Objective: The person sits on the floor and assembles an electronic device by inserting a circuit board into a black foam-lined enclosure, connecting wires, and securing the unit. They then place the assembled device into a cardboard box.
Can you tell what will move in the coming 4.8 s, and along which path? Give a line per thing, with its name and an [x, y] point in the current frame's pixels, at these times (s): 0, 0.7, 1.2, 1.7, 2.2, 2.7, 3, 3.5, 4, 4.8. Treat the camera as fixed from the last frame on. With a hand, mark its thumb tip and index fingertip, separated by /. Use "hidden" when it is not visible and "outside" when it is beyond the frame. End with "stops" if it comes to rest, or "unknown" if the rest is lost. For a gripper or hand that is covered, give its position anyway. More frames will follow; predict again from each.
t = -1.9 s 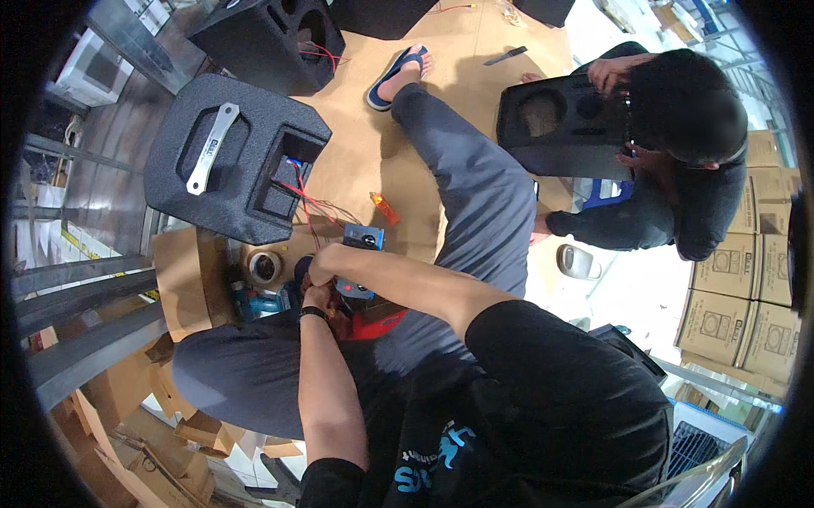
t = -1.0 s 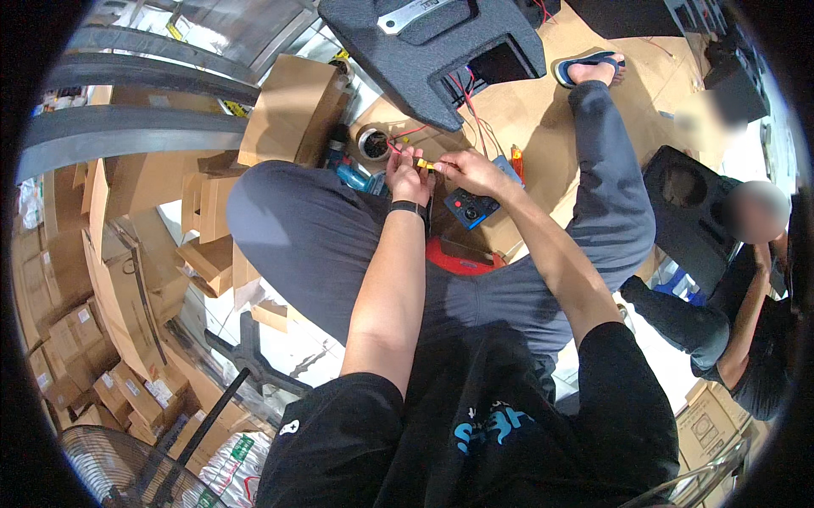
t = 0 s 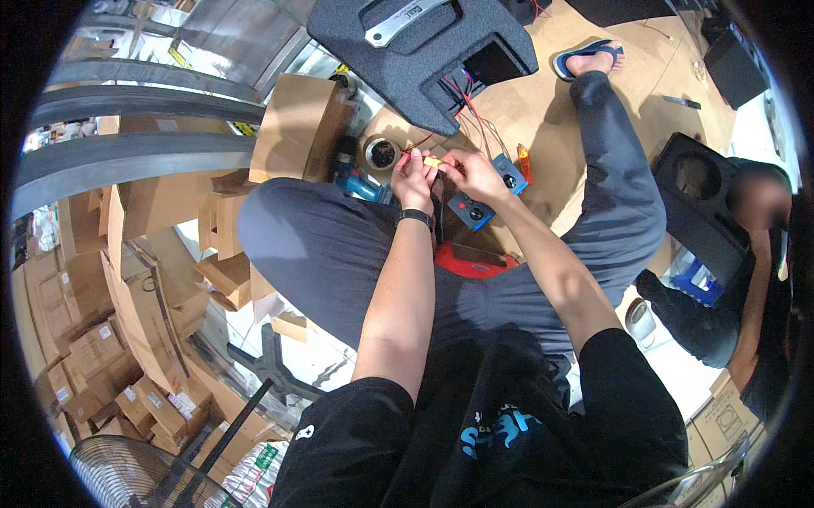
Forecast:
left hand: [414, 149]/[414, 151] [425, 147]/[419, 147] [423, 148]/[418, 146] [422, 148]/[419, 145] [427, 147]/[422, 140] [433, 148]/[429, 139] [437, 147]/[435, 138] [441, 146]/[437, 136] [429, 145]/[433, 142] [431, 146]/[436, 144]

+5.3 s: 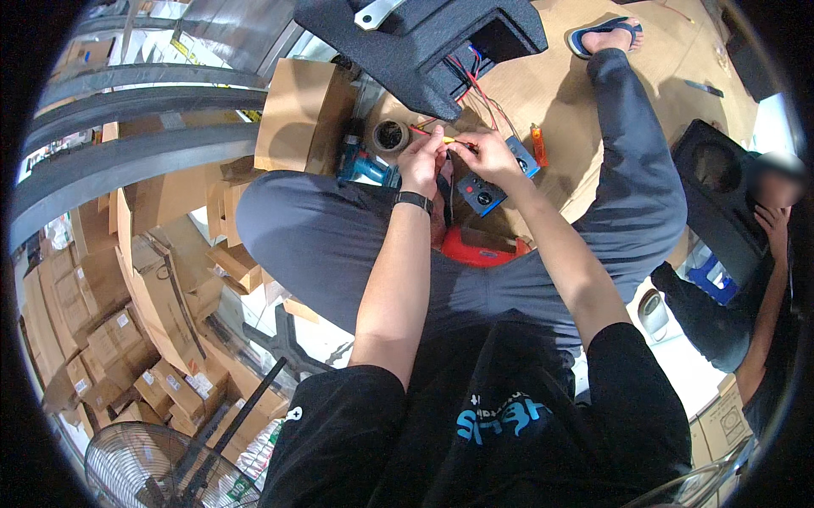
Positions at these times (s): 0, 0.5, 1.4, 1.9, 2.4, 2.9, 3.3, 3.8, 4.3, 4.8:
left hand: [438, 129]/[439, 136] [434, 130]/[433, 132] [432, 131]/[434, 139] [437, 128]/[437, 137] [438, 127]/[442, 133] [445, 126]/[454, 129] [440, 127]/[447, 133] [450, 132]/[456, 123] [464, 167]/[455, 170] [465, 178]/[459, 166]
right hand: [454, 147]/[455, 142] [451, 147]/[454, 146] [453, 143]/[453, 145] [457, 140]/[453, 142] [457, 140]/[455, 146] [456, 138]/[453, 143] [454, 142]/[455, 146] [457, 143]/[454, 147] [447, 142]/[450, 142] [524, 134]/[520, 119]

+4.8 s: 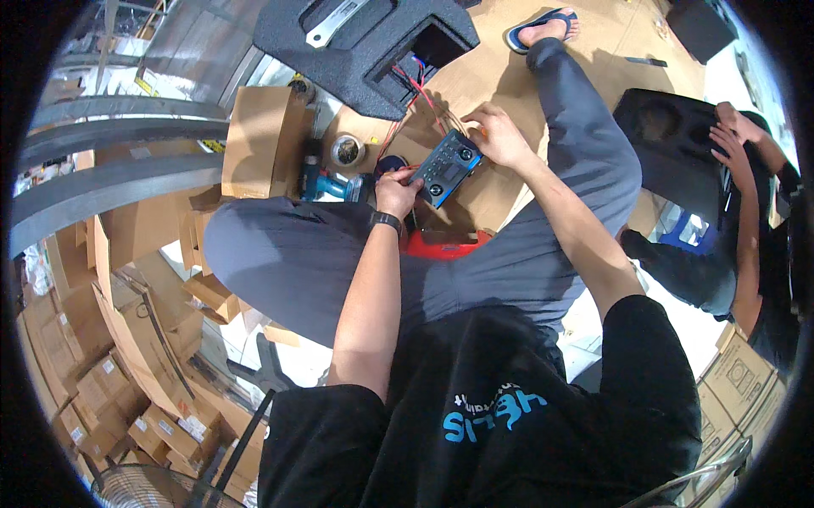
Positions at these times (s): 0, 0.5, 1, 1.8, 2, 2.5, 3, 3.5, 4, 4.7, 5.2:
blue-edged control panel module: [446, 168] [448, 169] [447, 176] [474, 161] [487, 164] [490, 129] [489, 106] [488, 91] [477, 93] [453, 91] [428, 76]
red and black wires with yellow connector: [390, 135] [390, 135] [390, 135] [427, 155] [449, 105] [446, 92] [448, 87] [447, 78] [440, 83] [425, 65] [407, 56]
left hand: [422, 182]/[415, 173] [419, 179]/[413, 174] [426, 181]/[420, 177] [422, 132]/[429, 135] [414, 86]/[459, 96] [425, 69]/[432, 75] [411, 80]/[415, 71] [417, 68]/[416, 71] [406, 63]/[404, 63] [403, 59]/[409, 67] [391, 81]/[382, 57]
right hand: [471, 129]/[466, 116] [479, 155]/[478, 143] [436, 214]/[463, 142] [473, 215]/[481, 132] [496, 220]/[484, 133] [499, 186]/[498, 97] [490, 158]/[499, 75] [497, 142]/[490, 64] [483, 149]/[483, 69] [446, 144]/[478, 66] [428, 129]/[466, 47]

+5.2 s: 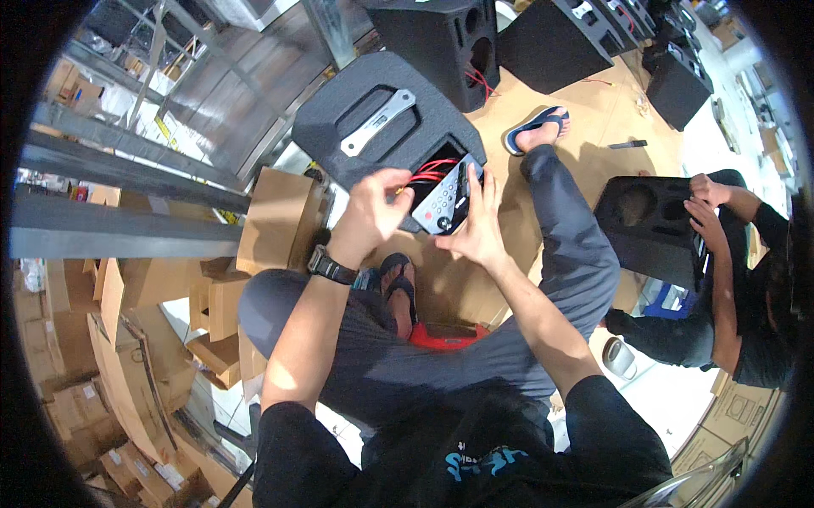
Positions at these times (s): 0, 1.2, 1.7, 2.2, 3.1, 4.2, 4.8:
blue-edged control panel module: [446, 197] [445, 187] [427, 189] [412, 176] [389, 166] [434, 172] [437, 174]
left hand: [413, 196]/[405, 170] [434, 238]/[432, 193] [424, 230]/[420, 191] [418, 214]/[407, 164] [400, 204]/[386, 133] [428, 212]/[387, 148] [432, 207]/[374, 170]
right hand: [438, 237]/[476, 165] [428, 227]/[475, 166] [445, 191]/[449, 186] [422, 181]/[441, 173] [407, 190]/[418, 185] [453, 156]/[474, 125] [416, 192]/[472, 112]

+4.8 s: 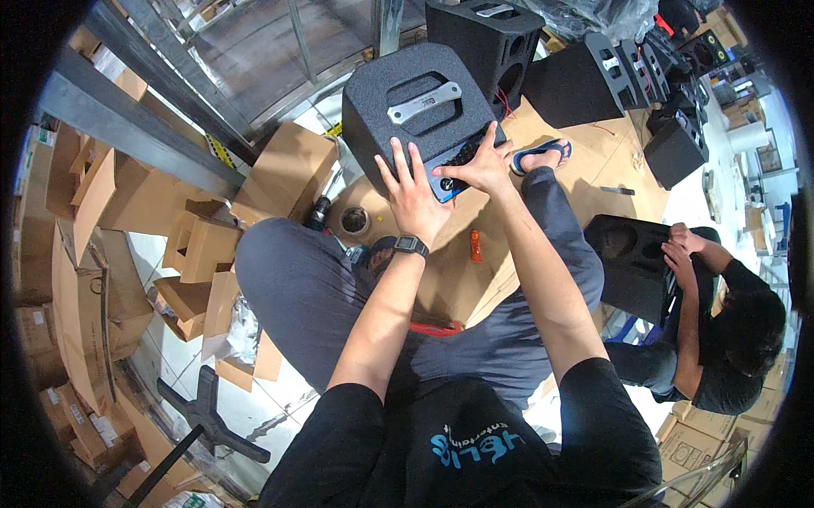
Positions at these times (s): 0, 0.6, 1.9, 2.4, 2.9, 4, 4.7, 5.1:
black speaker cabinet with silver handle: [420, 117] [420, 117] [420, 117] [420, 117] [433, 123] [606, 179] [622, 173] [616, 166]
blue-edged control panel module: [460, 165] [472, 157] [472, 165] [449, 169] [442, 192] [575, 235] [601, 215] [604, 192]
left hand: [449, 194]/[410, 144] [444, 181]/[419, 129] [458, 190]/[449, 123] [451, 196]/[432, 132] [442, 194]/[436, 150] [552, 242]/[592, 209] [576, 220]/[613, 190] [582, 199]/[615, 168]
right hand: [435, 177]/[501, 121] [447, 170]/[503, 115] [470, 134]/[487, 93] [417, 132]/[399, 102] [391, 154]/[407, 131] [569, 168]/[582, 172] [629, 172]/[643, 182] [614, 192]/[601, 209]

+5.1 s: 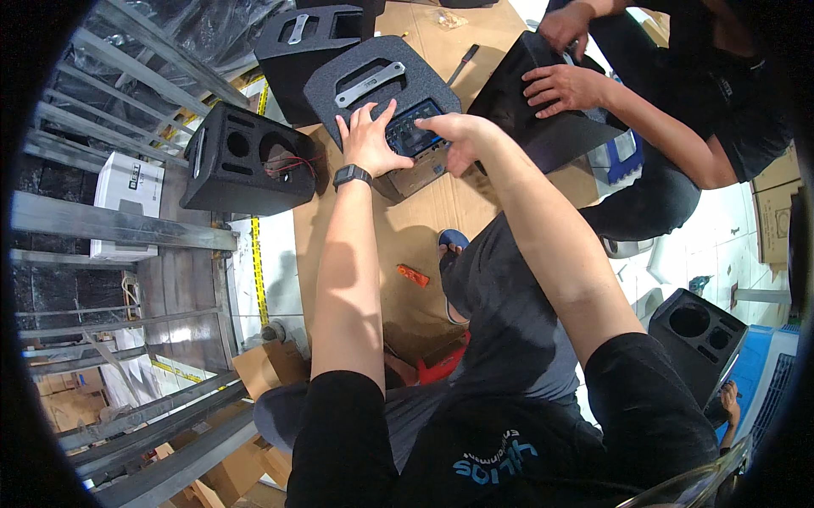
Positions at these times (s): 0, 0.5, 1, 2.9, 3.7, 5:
blue-edged control panel module: [415, 130] [403, 122] [397, 121] [433, 168] stops
black speaker cabinet with open round holes: [249, 161] [249, 161] [249, 161] [249, 161] [252, 160] [262, 252]
left hand: [407, 165]/[393, 102] [397, 161]/[365, 104] [389, 166]/[357, 116] outside [195, 168]/[188, 165] [227, 274]/[237, 287]
right hand: [417, 122]/[439, 137] [404, 119]/[440, 117] [413, 122]/[438, 115] [422, 183]/[449, 169] [431, 229]/[433, 175] [412, 232]/[422, 205]

